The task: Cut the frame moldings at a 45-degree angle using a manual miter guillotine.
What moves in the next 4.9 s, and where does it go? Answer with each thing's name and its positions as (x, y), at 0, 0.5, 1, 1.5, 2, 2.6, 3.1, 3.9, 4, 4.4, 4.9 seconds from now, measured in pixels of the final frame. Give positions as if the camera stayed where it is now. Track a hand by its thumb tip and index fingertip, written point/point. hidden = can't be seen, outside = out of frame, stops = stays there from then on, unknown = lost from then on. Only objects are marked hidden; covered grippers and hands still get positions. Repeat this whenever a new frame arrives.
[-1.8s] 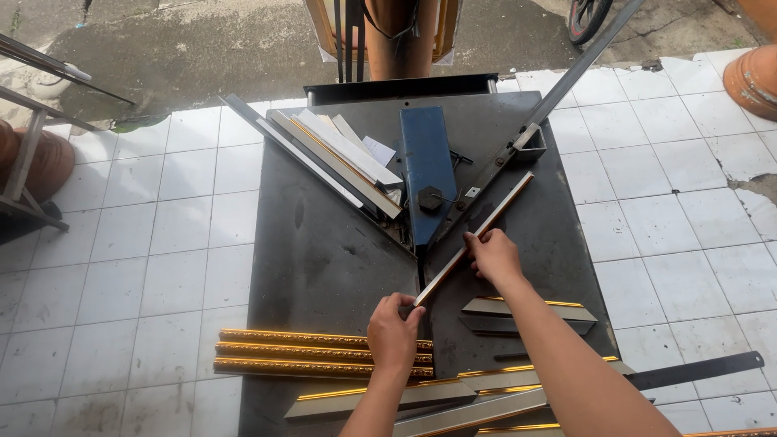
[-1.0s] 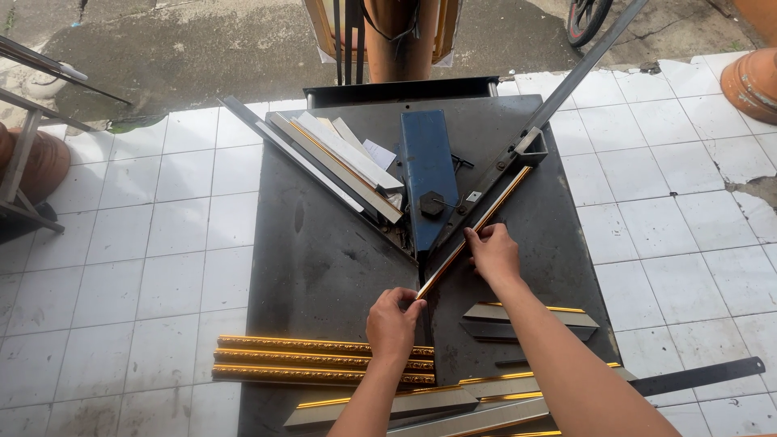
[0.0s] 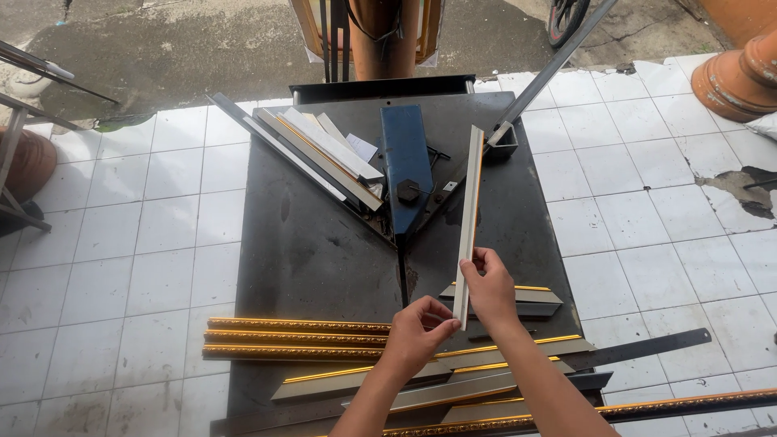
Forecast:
black and gold frame molding strip: (469, 227) (473, 235) (446, 216) (448, 212) (447, 213) (451, 207) (449, 208) (448, 185) (449, 192) (450, 203) (461, 213)
left hand: (460, 322)/(451, 321) (426, 310)/(418, 294) (357, 283)/(345, 253) (369, 281)/(345, 246) stops
right hand: (466, 259)/(465, 256) (457, 250)/(457, 258) (437, 222)/(447, 223) (441, 222)/(462, 202) (439, 223)/(463, 200) (437, 223)/(458, 201) (430, 231)/(456, 203) (427, 211)/(452, 185) (428, 218)/(454, 192) (434, 232)/(443, 202) (432, 248)/(427, 235)

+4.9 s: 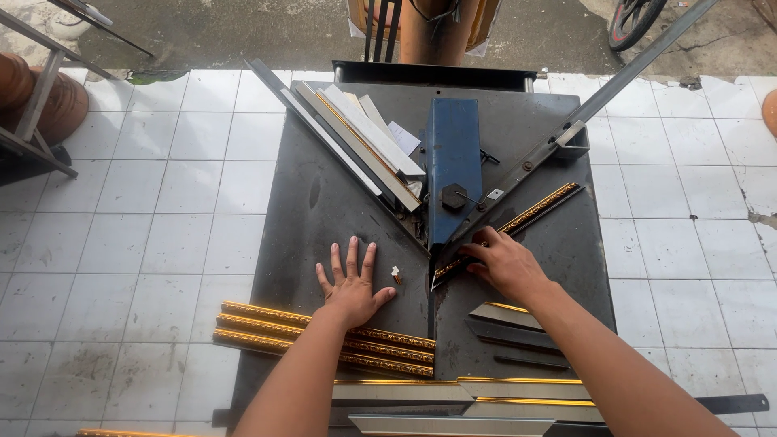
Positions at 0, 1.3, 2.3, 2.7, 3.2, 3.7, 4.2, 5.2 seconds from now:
black and gold frame molding strip: (506, 232) (493, 218) (494, 194) (494, 218) (500, 236) (498, 219) (494, 216) (495, 197)
right hand: (469, 265)/(464, 250) (467, 247)/(497, 218) (467, 220)/(495, 197) (467, 249)/(481, 231) (473, 263)/(466, 255) (481, 253)/(482, 234) (467, 245)/(499, 216) (466, 225)/(497, 198)

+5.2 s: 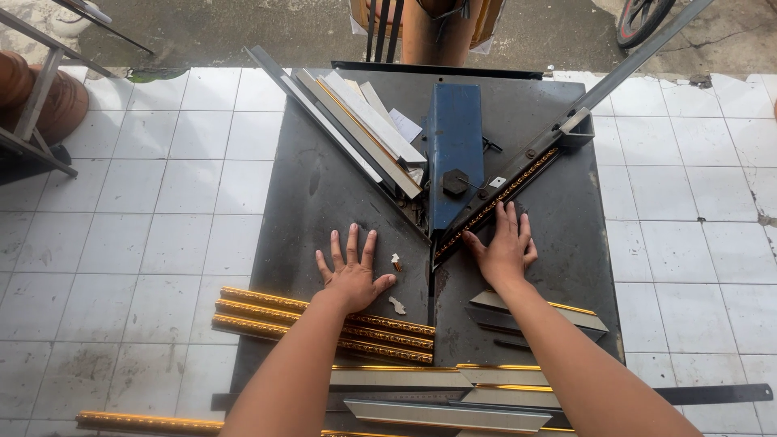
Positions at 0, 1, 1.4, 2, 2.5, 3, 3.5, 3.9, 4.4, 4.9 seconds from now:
black and gold frame molding strip: (497, 205) (499, 230) (503, 244) (496, 225) (496, 224) (496, 202) (495, 207) (495, 225) (503, 247) (496, 232)
left hand: (394, 275)/(372, 233) (391, 298)/(370, 253) unknown
right hand: (466, 234)/(499, 206) (463, 274)/(461, 253) (470, 279)/(464, 273) (471, 253)/(497, 225) (469, 252)/(500, 223) (470, 230)/(500, 205) (470, 232)/(499, 209) (450, 272)/(460, 255) (463, 287)/(464, 283) (471, 267)/(477, 246)

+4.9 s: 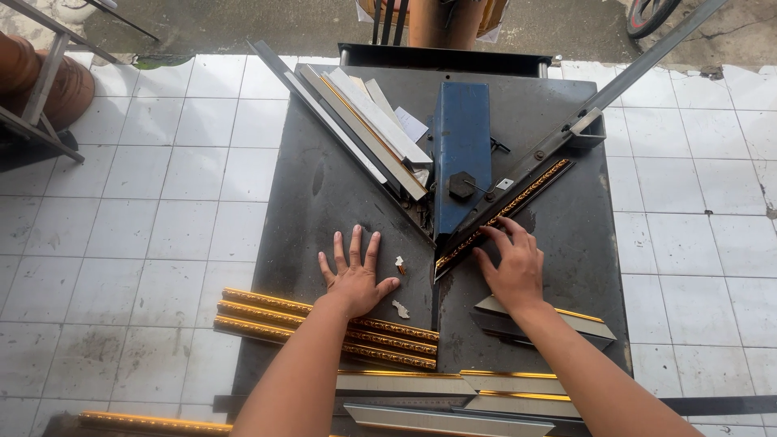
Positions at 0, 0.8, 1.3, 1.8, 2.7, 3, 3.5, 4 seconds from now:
black and gold frame molding strip: (504, 216) (502, 210) (503, 170) (504, 202) (502, 197) (505, 172) (503, 210) (504, 231)
left hand: (398, 279)/(376, 235) (400, 278)/(377, 235) (400, 238)/(380, 198) (399, 271)/(378, 228) (399, 266)/(378, 224) (402, 239)/(381, 200) (399, 276)/(377, 233) (398, 277)/(376, 235)
right hand: (477, 251)/(484, 230) (473, 235)/(508, 206) (474, 196)/(508, 169) (475, 229)/(509, 201) (473, 222)/(508, 195) (474, 198)/(509, 171) (475, 238)/(510, 203) (478, 263)/(474, 259)

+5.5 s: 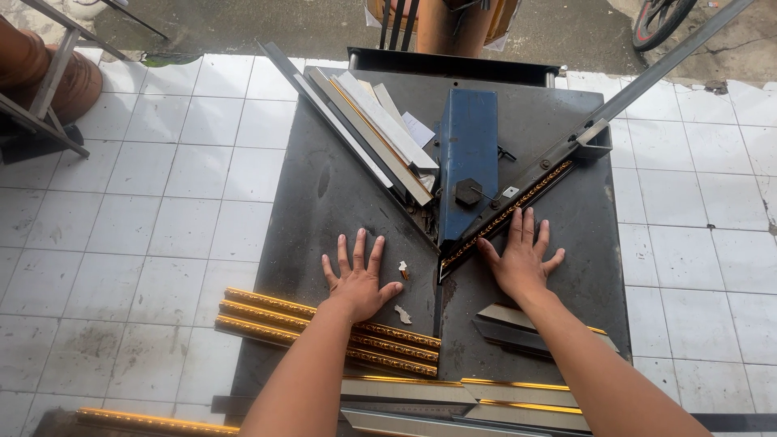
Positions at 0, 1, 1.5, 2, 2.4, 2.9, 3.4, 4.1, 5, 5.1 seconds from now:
black and gold frame molding strip: (506, 217) (508, 180) (507, 214) (508, 216) (509, 176) (508, 207) (520, 229) (510, 214) stops
left hand: (401, 282)/(380, 238) (404, 245)/(385, 203) (401, 280)/(381, 237) (402, 281)/(381, 238) (406, 239)/(387, 198) (403, 274)/(383, 231) stops
right hand: (482, 239)/(517, 212) (483, 203)/(516, 178) (482, 238)/(515, 212) (481, 237)/(517, 213) (484, 196)/(517, 173) (484, 231)/(516, 206) (469, 266)/(469, 250) (485, 248)/(490, 227) (475, 238)/(513, 209) (476, 240)/(513, 210)

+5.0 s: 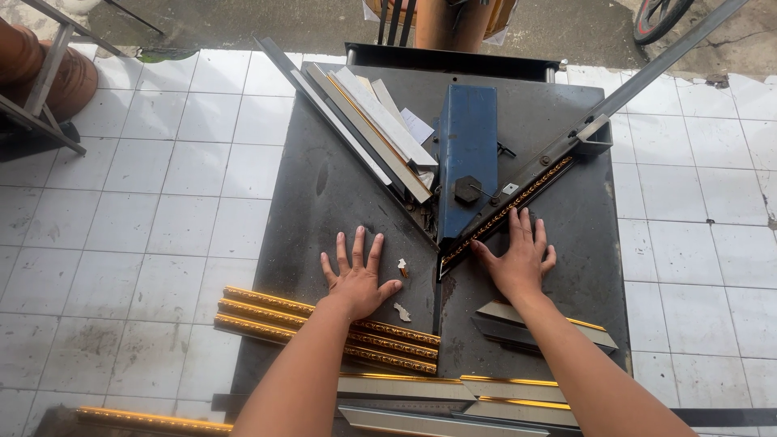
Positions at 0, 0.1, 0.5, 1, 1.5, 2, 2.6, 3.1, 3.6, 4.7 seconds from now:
black and gold frame molding strip: (506, 214) (507, 213) (508, 189) (510, 200) (506, 215) (506, 214) (508, 173) (507, 205) (514, 223) (510, 204)
left hand: (400, 281)/(380, 236) (401, 282)/(380, 237) (404, 254)/(383, 213) (404, 266)/(383, 223) (401, 280)/(380, 236) (400, 280)/(380, 235) (405, 238)/(385, 198) (402, 270)/(381, 226) stops
right hand: (474, 241)/(512, 211) (475, 243)/(512, 212) (478, 216)/(514, 187) (477, 230)/(513, 199) (476, 243)/(512, 211) (475, 242)/(513, 210) (477, 203)/(512, 173) (475, 234)/(512, 202) (474, 259)/(470, 251) (473, 237)/(516, 204)

